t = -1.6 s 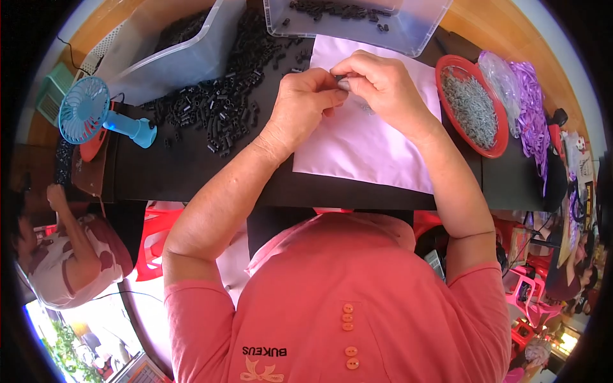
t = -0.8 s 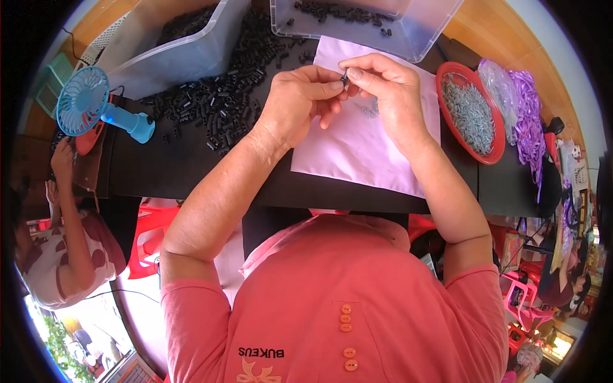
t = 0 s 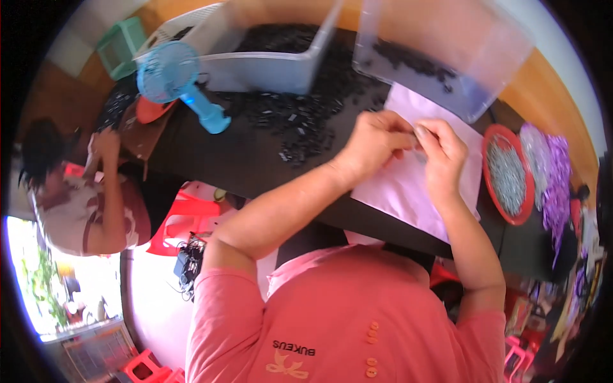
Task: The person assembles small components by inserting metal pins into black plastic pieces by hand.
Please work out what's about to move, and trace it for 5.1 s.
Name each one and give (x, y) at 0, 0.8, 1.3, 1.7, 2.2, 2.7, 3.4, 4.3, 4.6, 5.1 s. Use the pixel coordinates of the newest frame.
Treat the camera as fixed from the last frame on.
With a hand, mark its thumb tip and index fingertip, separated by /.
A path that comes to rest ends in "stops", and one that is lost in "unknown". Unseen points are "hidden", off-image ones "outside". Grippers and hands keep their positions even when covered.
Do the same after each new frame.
left hand: (412, 142)/(411, 138) (412, 137)/(410, 135) (412, 146)/(412, 144) (406, 138)/(408, 137) (407, 139)/(408, 138) (404, 139)/(404, 139) (407, 126)/(410, 134) (377, 97)/(379, 85) (412, 137)/(411, 131) (420, 111)/(423, 120)
right hand: (419, 129)/(419, 130) (425, 131)/(422, 128) (421, 134)/(419, 131) (419, 130)/(416, 127) (417, 133)/(417, 133) (414, 136)/(413, 136) (409, 140)/(422, 134) (465, 113)/(468, 107) (448, 110)/(450, 108) (429, 120)/(427, 115)

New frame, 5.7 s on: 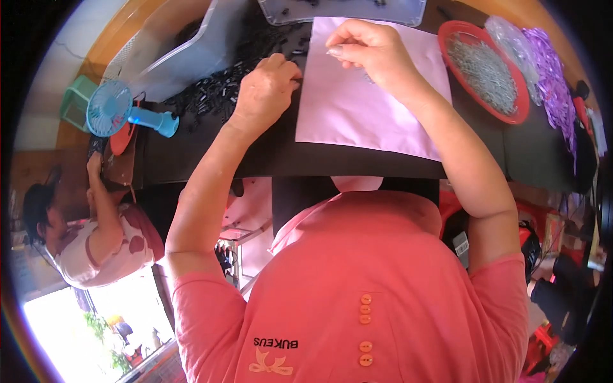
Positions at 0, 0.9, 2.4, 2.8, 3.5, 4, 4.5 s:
black plastic barrel piece: (298, 80) hidden (348, 61) (360, 65) (350, 57) (354, 60) (346, 58)
black plastic plunger piece: hidden hidden hidden hidden (328, 19) (349, 51) (348, 48)
left hand: (293, 82)/(296, 73) (308, 44)/(314, 42) (352, 64)/(351, 63) (360, 71)/(361, 69) (349, 62)/(351, 60) (350, 64)/(353, 63) (344, 58)/(349, 59)
right hand: (333, 50)/(331, 49) (319, 43)/(320, 41) (348, 38)/(342, 31) (300, 24)/(294, 22) (328, 14)/(326, 17) (355, 46)/(347, 46) (356, 46)/(347, 45)

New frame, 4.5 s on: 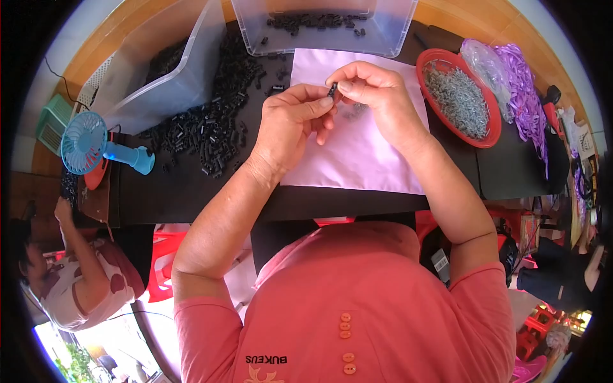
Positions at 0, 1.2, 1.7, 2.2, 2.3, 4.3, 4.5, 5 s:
black plastic plunger piece: (334, 87) (328, 99) (331, 99) (324, 91) (322, 88) hidden hidden hidden
left hand: (329, 98)/(333, 98) (328, 110)/(328, 105) (329, 106)/(330, 105) (319, 101)/(320, 100) (318, 97)/(321, 96) unknown
right hand: (343, 86)/(333, 84) (341, 97)/(335, 93) (339, 95)/(338, 92) (334, 96)/(329, 89) (334, 101)/(329, 87) (341, 100)/(343, 91) (342, 108)/(346, 99) (338, 105)/(338, 92)

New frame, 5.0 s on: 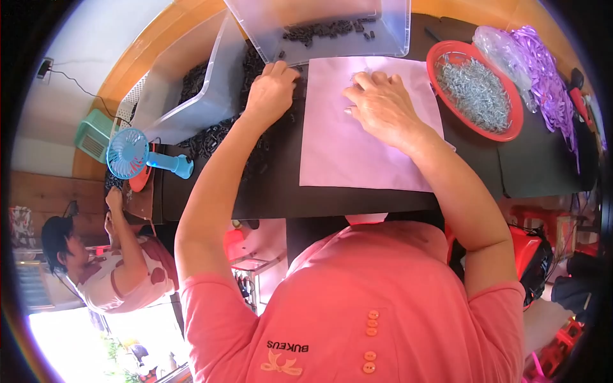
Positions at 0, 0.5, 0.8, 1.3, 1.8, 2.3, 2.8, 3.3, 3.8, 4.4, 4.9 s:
black plastic barrel piece: hidden hidden hidden hidden hidden hidden (291, 94) (330, 94) (348, 98) (333, 96) (342, 100)
small metal spring pin: hidden hidden hidden hidden (346, 75) (342, 85) (332, 132) (343, 88) (345, 94) (340, 96) hidden
left hand: (291, 86)/(296, 78) (295, 70)/(297, 67) (291, 71)/(289, 71) (349, 110)/(347, 104) (342, 75)/(348, 85) (288, 84)/(288, 89) (284, 95)/(286, 88) (326, 97)/(327, 96) (346, 102)/(347, 97) (337, 100)/(335, 96) (343, 108)/(341, 100)
right hand: (354, 109)/(354, 96) (358, 94)/(359, 91) (368, 73)/(370, 74) (364, 74)/(365, 75) (354, 79)/(347, 72) (348, 90)/(349, 86) (342, 131)/(343, 131) (348, 91)/(350, 88) (352, 91)/(353, 87) (348, 97)/(349, 93) (352, 96)/(350, 92)

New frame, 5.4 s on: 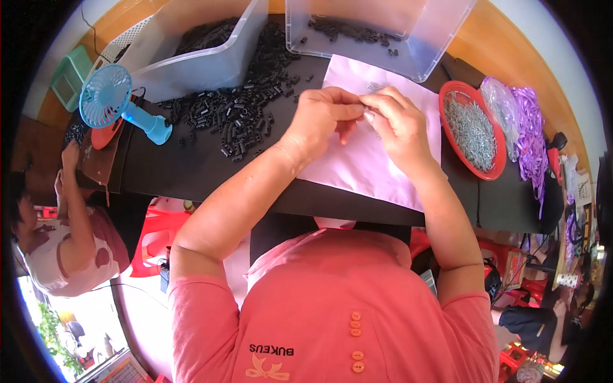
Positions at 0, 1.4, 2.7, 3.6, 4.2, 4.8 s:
black plastic barrel piece: (365, 108) (335, 76) (355, 93) (353, 95) (351, 95) (366, 98)
black plastic plunger piece: hidden (317, 117) (357, 85) (352, 89) (351, 89) (368, 92)
left hand: (362, 109)/(363, 108) (330, 76)/(336, 76) (351, 94)/(354, 93) (350, 97)/(350, 97) (344, 92)/(348, 93) (355, 86)/(358, 96)
right hand: (374, 113)/(370, 102) (326, 119)/(322, 112) (365, 80)/(359, 76) (359, 91)/(357, 88) (351, 102)/(354, 88) (354, 100)/(367, 90)

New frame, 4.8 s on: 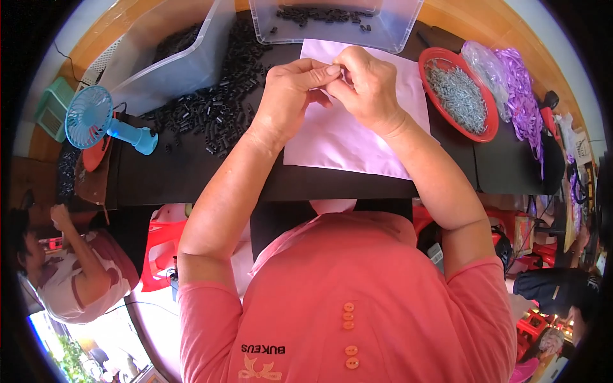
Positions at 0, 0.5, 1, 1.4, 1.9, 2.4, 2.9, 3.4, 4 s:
black plastic barrel piece: hidden hidden hidden hidden hidden hidden hidden (274, 78) (334, 86)
small metal spring pin: hidden hidden hidden (359, 58) (346, 71) (328, 101) (326, 107) (330, 102) (345, 77)
left hand: (328, 63)/(334, 73) (196, 17)/(192, 8) (337, 73)/(334, 67) (351, 57)/(355, 65) (339, 71)/(349, 81) (279, 90)/(277, 86) (271, 85)/(272, 79) (268, 84)/(266, 77) (329, 77)/(341, 84)
right hand: (331, 78)/(341, 66) (386, 22)/(385, 19) (381, 54)/(379, 54) (366, 62)/(364, 58) (354, 73)/(350, 70) (335, 102)/(335, 98) (336, 107)/(334, 104) (337, 103)/(336, 100) (354, 79)/(350, 75)

